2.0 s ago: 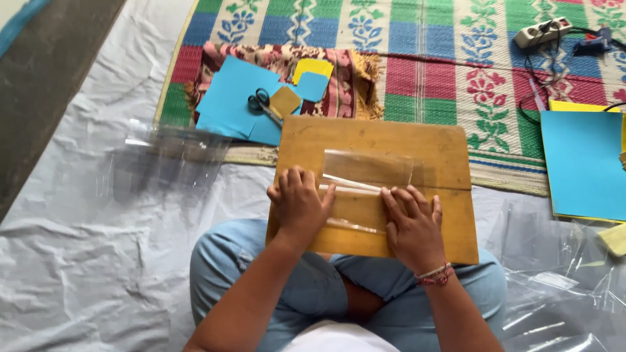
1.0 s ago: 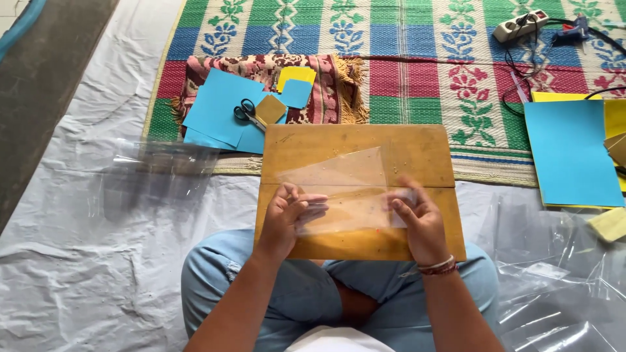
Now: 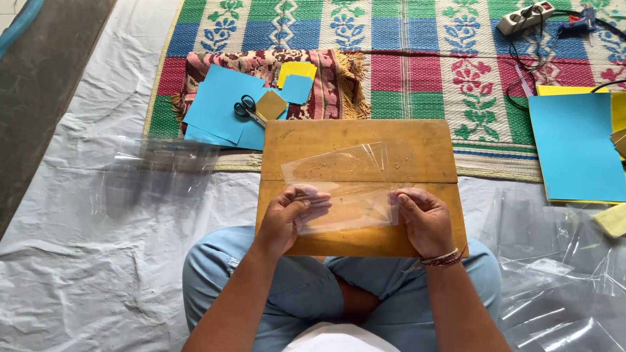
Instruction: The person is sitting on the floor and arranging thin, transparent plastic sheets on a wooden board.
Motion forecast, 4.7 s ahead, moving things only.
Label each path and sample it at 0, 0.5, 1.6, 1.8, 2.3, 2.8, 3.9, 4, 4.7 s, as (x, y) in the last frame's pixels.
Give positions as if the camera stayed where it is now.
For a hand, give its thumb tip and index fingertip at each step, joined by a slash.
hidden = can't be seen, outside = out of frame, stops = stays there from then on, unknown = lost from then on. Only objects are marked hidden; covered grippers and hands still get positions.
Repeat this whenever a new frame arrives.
left hand: (308, 203)/(313, 190) (319, 203)/(310, 200) (314, 204)/(312, 200) (316, 215)/(316, 201) (315, 194)/(324, 192) (312, 201)/(322, 188) stops
right hand: (402, 195)/(400, 192) (396, 196)/(396, 194) (401, 191)/(401, 187) (399, 191)/(401, 186) (399, 190)/(401, 185) (401, 190)/(400, 185) (422, 189)/(423, 168) (423, 191)/(429, 166) (385, 199)/(431, 171)

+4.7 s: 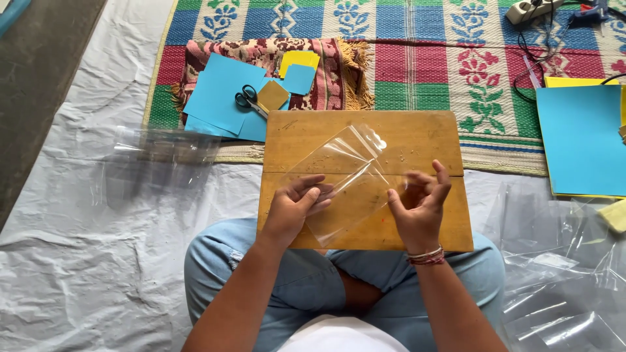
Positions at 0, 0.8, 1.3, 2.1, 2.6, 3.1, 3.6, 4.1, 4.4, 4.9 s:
folded transparent plastic sheet: (337, 186) (342, 193) (343, 192) (341, 192) (345, 207) (345, 212) (364, 244) (369, 254) (373, 253) (378, 253)
left hand: (314, 191)/(321, 177) (325, 195)/(330, 182) (339, 209)/(342, 190) (337, 219)/(325, 187) (316, 243)/(328, 255) (320, 216)/(297, 219) (330, 233)/(342, 229) (341, 242)/(349, 236) (336, 247)/(350, 238) (343, 246)/(348, 237)
right hand: (391, 193)/(438, 165) (351, 216)/(345, 187) (352, 216)/(347, 186) (352, 218)/(349, 186) (358, 230)/(354, 205) (349, 236)/(351, 212) (341, 201)/(354, 165) (360, 208)/(357, 203) (363, 213)/(355, 206) (373, 211)/(368, 211)

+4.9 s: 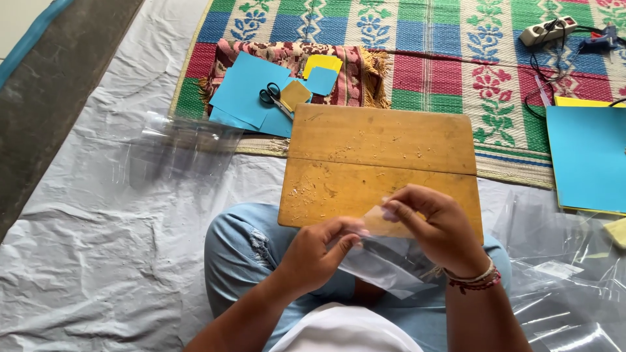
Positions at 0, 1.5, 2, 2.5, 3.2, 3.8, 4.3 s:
left hand: (357, 241)/(363, 234) (353, 229)/(357, 230) (347, 219)/(346, 223) (353, 211)/(343, 197) (346, 208)/(352, 214) (347, 207)/(359, 217) (344, 205)/(348, 218)
right hand: (389, 210)/(383, 210) (432, 186)/(421, 189) (434, 190)/(423, 193) (433, 192)/(423, 193) (447, 203)/(432, 200) stops

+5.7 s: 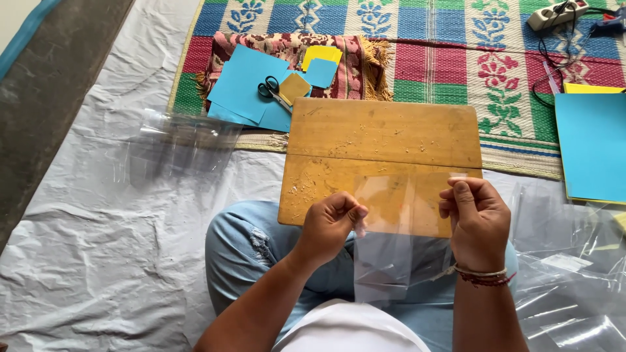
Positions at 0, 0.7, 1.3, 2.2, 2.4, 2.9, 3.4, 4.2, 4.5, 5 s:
folded transparent plastic sheet: (399, 238) (399, 233) (395, 236) (378, 243) (384, 245) (382, 240) (378, 243) (368, 250) stops
left hand: (367, 207)/(364, 220) (369, 219)/(367, 223) (361, 228)/(372, 226) (329, 248)/(381, 208) (357, 246)/(370, 205) (352, 237)/(360, 214) (368, 253)/(375, 228) (370, 254)/(370, 255) (368, 254)/(368, 256) (367, 254)/(364, 259)
right hand: (463, 183)/(452, 182) (455, 179)/(449, 178) (455, 181)/(447, 179) (423, 182)/(413, 179) (433, 180)/(424, 176) (455, 179)/(446, 175) (402, 212)/(424, 163) (397, 220)/(404, 222) (398, 222)/(407, 225) (395, 227)/(401, 220)

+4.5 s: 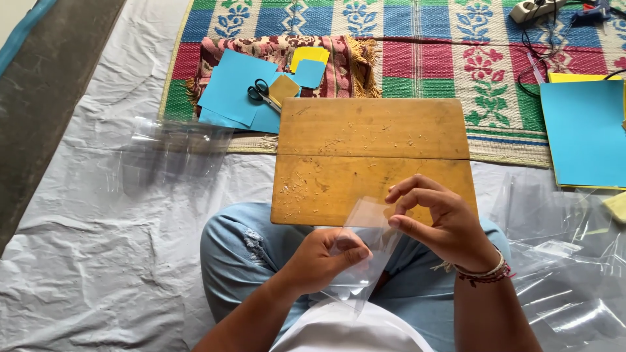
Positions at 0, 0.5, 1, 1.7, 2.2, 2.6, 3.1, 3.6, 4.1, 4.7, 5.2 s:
folded transparent plastic sheet: (364, 254) (362, 255) (361, 259) (354, 263) (357, 271) (360, 272) (361, 268) (362, 268) (361, 264) (357, 260) (363, 260)
left hand: (364, 256)/(364, 258) (363, 256)/(360, 261) (364, 259)/(361, 261) (361, 247)/(358, 254) (358, 216)/(361, 226) (358, 217)/(363, 226) (356, 208)/(360, 224) (358, 220)/(357, 224) (356, 214)/(359, 220) (355, 215)/(355, 224) (358, 221)/(358, 232)
right hand: (392, 223)/(401, 225) (389, 228)/(395, 221) (388, 223)/(389, 221) (374, 225)/(390, 241) (372, 231)/(390, 245) (375, 231)/(390, 246) (377, 226)/(391, 243) (379, 227)/(393, 243) (382, 222)/(398, 241) (381, 219)/(402, 239) (386, 217)/(403, 239)

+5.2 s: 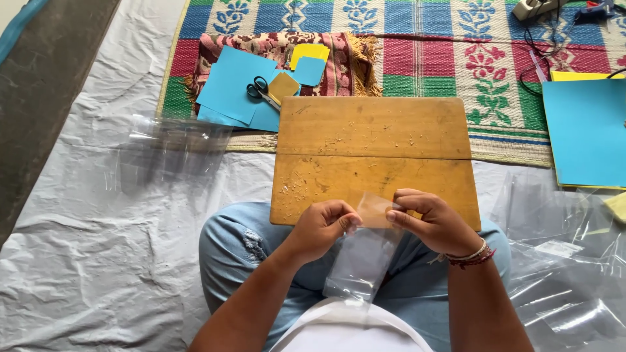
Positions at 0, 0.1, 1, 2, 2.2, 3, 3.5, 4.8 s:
folded transparent plastic sheet: (364, 254) (360, 253) (360, 249) (365, 247) (368, 245) (374, 240) (382, 237) (388, 229)
left hand: (358, 216)/(359, 226) (357, 214)/(357, 226) (356, 218)/(352, 231) (357, 221)/(352, 237) (358, 228)/(354, 241) (357, 232)/(352, 242) (358, 236)/(355, 242) (352, 244)/(348, 247)
right hand: (387, 211)/(405, 233) (387, 212)/(403, 233) (390, 208)/(404, 229) (398, 203)/(405, 226) (403, 204)/(410, 226) (412, 199)/(417, 222) (421, 194)/(427, 217) (431, 196)/(433, 210)

